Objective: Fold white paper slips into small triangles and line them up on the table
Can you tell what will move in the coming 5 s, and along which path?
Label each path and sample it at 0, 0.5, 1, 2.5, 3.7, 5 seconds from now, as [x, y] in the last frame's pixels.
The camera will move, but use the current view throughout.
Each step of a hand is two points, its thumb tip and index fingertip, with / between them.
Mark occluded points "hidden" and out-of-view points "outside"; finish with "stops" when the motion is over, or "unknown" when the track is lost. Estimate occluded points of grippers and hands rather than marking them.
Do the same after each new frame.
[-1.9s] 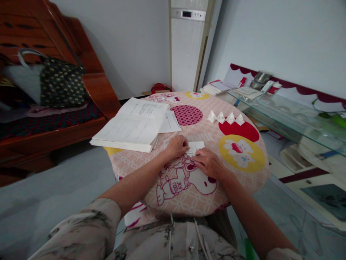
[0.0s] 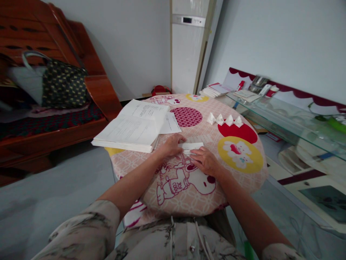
left hand: [180, 149]/[185, 142] [182, 149]/[186, 146] [182, 150]/[187, 147] [188, 160]/[192, 162] [189, 163]/[194, 165] [187, 162]/[195, 164]
right hand: [191, 161]/[189, 161] [190, 162]/[188, 159] [190, 158]/[189, 161] [202, 160]/[200, 163] [197, 151]/[197, 153] [197, 150]/[197, 153]

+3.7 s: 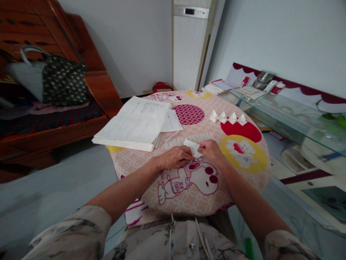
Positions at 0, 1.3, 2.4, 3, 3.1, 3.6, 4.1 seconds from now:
right hand: [199, 150]/[199, 152] [199, 149]/[199, 152] [201, 156]/[199, 154] [215, 146]/[211, 145] [208, 145]/[205, 143] [201, 148]/[199, 146] [202, 148]/[199, 146]

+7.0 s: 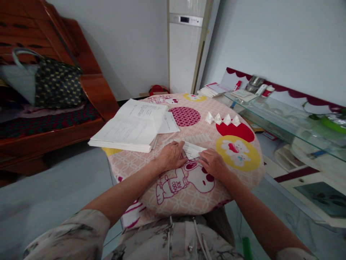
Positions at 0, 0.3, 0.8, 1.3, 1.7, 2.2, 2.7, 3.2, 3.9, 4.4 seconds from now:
folded white paper slip: [193, 151] [191, 149] [192, 142] [190, 144] [190, 148] [189, 137] [190, 138] [190, 144] [190, 150] [190, 151]
left hand: [187, 159]/[184, 147] [184, 157]/[184, 149] [189, 143]/[187, 143] [188, 143]/[186, 143] [191, 145]/[191, 141] [189, 136]/[186, 130] [191, 139]/[189, 137] [186, 142]/[186, 141] [183, 145]/[187, 145] [184, 150]/[185, 152]
right hand: [199, 159]/[198, 159] [197, 158]/[196, 158] [199, 140]/[198, 140] [195, 144]/[195, 142] [196, 143]/[196, 135] [189, 145]/[188, 143] [194, 141]/[194, 142] [196, 145]/[197, 145] [197, 147]/[196, 150] [197, 152]/[196, 156]

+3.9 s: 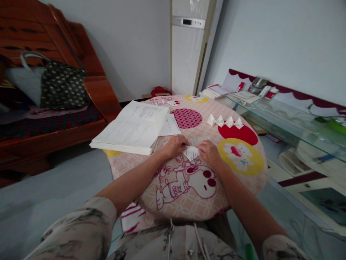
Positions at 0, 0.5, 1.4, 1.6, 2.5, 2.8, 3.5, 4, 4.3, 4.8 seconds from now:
left hand: [184, 147]/[188, 148] [186, 153]/[187, 155] [189, 152]/[187, 152] [190, 149]/[189, 150] [190, 148]/[189, 148] [192, 151]/[190, 151] [193, 150]/[190, 150] [193, 151]/[191, 151] [193, 152]/[191, 152] [192, 147]/[191, 147]
right hand: [199, 150]/[197, 152] [198, 155]/[198, 159] [199, 153]/[199, 149] [201, 151]/[200, 145] [201, 151]/[200, 146] [201, 149]/[200, 144] [199, 152]/[198, 148] [201, 149]/[205, 157] [198, 149]/[203, 157] [202, 147]/[203, 152]

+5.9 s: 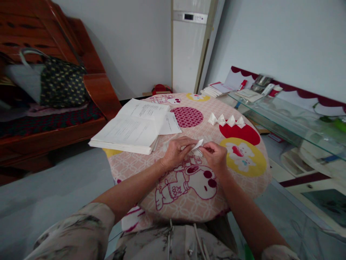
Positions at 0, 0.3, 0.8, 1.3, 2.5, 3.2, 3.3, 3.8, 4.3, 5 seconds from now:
folded white paper slip: [197, 147] [191, 151] [190, 153] [195, 144] [193, 151] [194, 149] [195, 150] [195, 153] [198, 152] [198, 151]
left hand: [195, 146]/[199, 144] [196, 145]/[192, 148] [195, 145]/[191, 148] [194, 144]/[193, 144] [196, 148]/[193, 149] [193, 145]/[197, 143] [193, 146]/[199, 141] [199, 151]/[201, 146] [198, 152]/[201, 146] [198, 153]/[200, 149]
right hand: [199, 147]/[202, 152] [197, 149]/[199, 154] [198, 147]/[198, 150] [204, 145]/[198, 148] [198, 147]/[200, 148] [202, 145]/[204, 144] [201, 146]/[202, 144] [202, 145]/[201, 145] [205, 144]/[205, 144] [206, 143]/[207, 145]

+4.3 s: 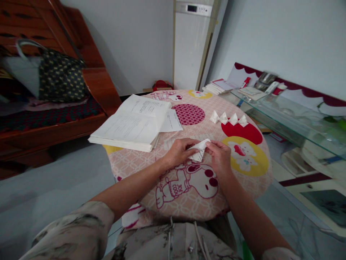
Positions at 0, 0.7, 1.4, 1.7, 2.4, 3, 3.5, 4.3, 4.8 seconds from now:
folded white paper slip: [199, 150] [200, 150] [193, 154] [194, 155] [197, 153] [197, 153] [196, 153] [192, 155] [190, 155]
left hand: [199, 151]/[202, 145] [200, 152]/[201, 147] [187, 152]/[191, 150] [189, 153]/[194, 152] [189, 159]/[196, 157] [190, 161]/[195, 158] [189, 161]/[193, 159] [187, 153]/[187, 150] [190, 155]/[191, 153]
right hand: [207, 143]/[207, 143] [208, 142]/[209, 143] [202, 152]/[204, 157] [201, 152]/[203, 157] [201, 150]/[202, 156] [199, 148]/[196, 147] [200, 150]/[199, 150] [197, 152]/[196, 150] [196, 150]/[196, 153]

